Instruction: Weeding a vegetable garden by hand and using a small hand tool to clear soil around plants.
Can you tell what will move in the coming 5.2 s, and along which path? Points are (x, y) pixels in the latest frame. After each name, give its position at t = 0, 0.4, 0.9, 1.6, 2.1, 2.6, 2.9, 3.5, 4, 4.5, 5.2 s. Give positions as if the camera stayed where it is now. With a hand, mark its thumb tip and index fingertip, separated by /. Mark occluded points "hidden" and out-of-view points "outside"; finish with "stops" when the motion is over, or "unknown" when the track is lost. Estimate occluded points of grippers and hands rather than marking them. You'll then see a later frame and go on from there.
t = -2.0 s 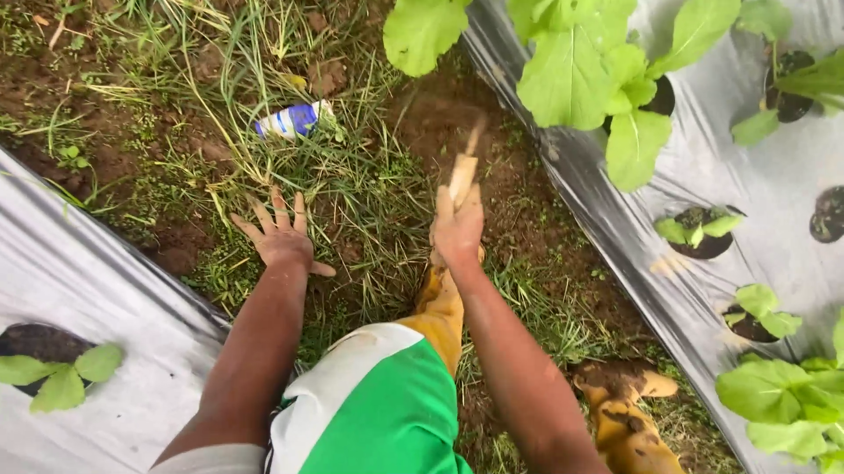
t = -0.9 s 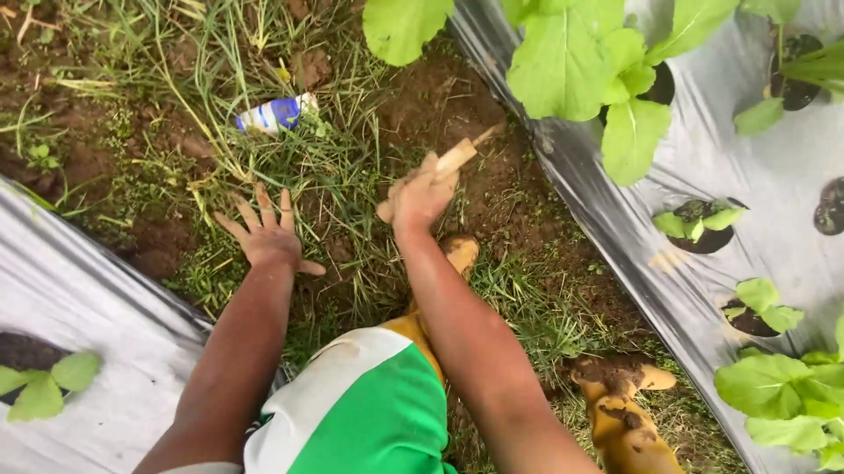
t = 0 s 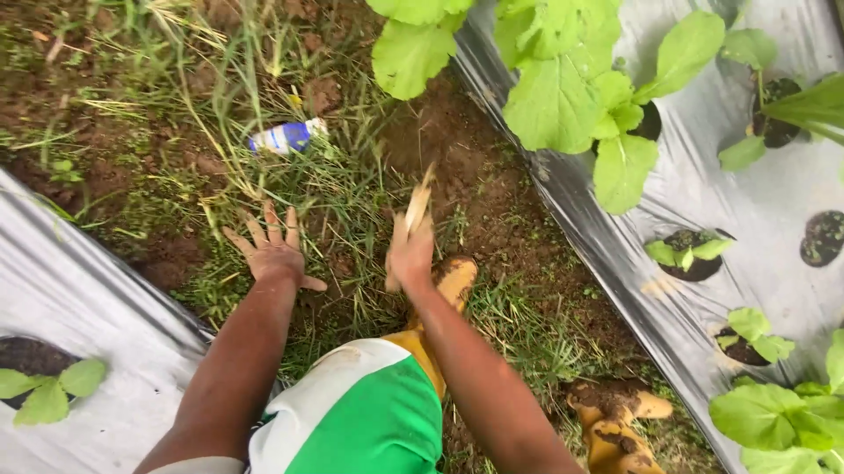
small wooden-handled weeding tool: (413, 221) (421, 150) (444, 180) (446, 242) (499, 251) (511, 273) (491, 273) (482, 296) (498, 275) (490, 269) (518, 327)
right hand: (406, 209)/(406, 213) (408, 143)/(412, 151) (423, 175)/(425, 185) (439, 233)/(437, 243) (490, 254)/(498, 258) (495, 274)/(497, 277) (481, 270)/(480, 280) (470, 294)/(470, 304) (481, 276)/(479, 283) (497, 270)/(494, 277) (506, 324)/(507, 326)

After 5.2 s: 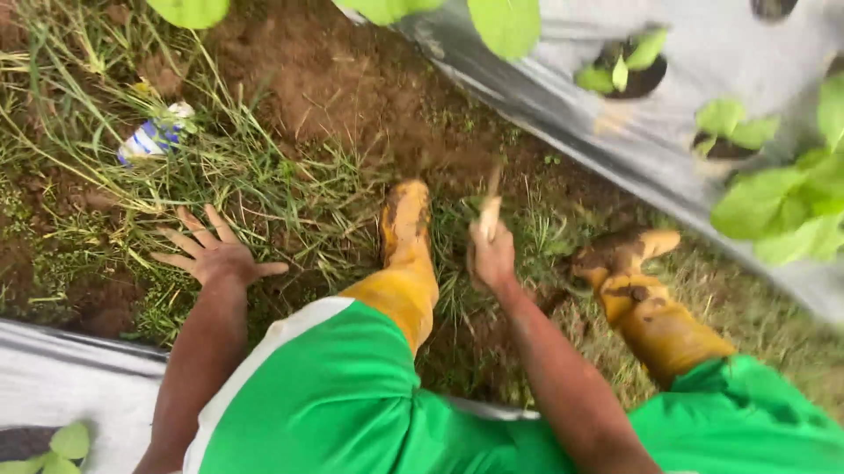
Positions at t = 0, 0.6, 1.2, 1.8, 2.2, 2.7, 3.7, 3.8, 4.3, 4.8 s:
small wooden-handled weeding tool: (488, 221) (511, 252) hidden hidden (503, 245) stops
left hand: (288, 269)/(203, 204) (279, 267)/(196, 203) (274, 272)/(188, 210) (272, 275)/(194, 211) (265, 274)/(189, 202) (302, 273)/(204, 193) (272, 269)/(188, 207) (270, 270)/(186, 208) (263, 271)/(187, 208) (300, 270)/(207, 210)
right hand: (470, 223)/(474, 224) (486, 237)/(509, 239) (460, 124)/(453, 129) (467, 145)/(459, 159) (533, 160)/(550, 174) (485, 150)/(500, 168) (442, 143)/(443, 171) (453, 125)/(446, 160) (451, 112)/(440, 139) (479, 111)/(461, 126)

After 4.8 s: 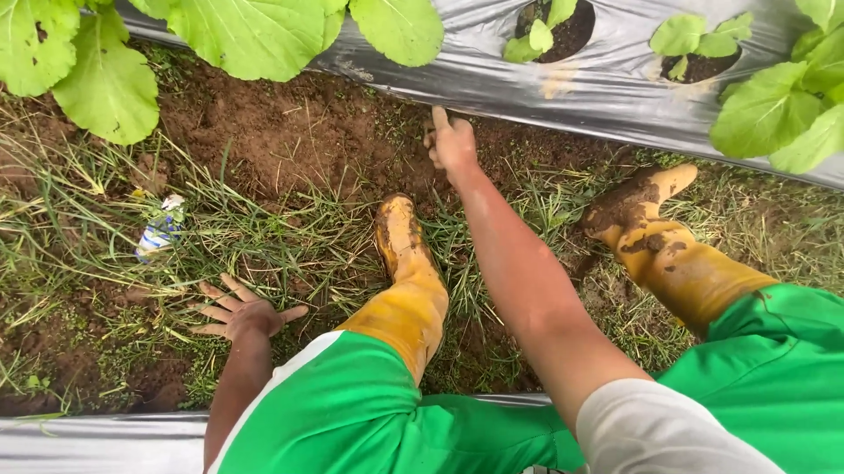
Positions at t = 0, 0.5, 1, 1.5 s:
right hand: (440, 110)/(429, 129) (408, 125)/(410, 149) (376, 111)/(380, 143) (372, 92)/(360, 99)

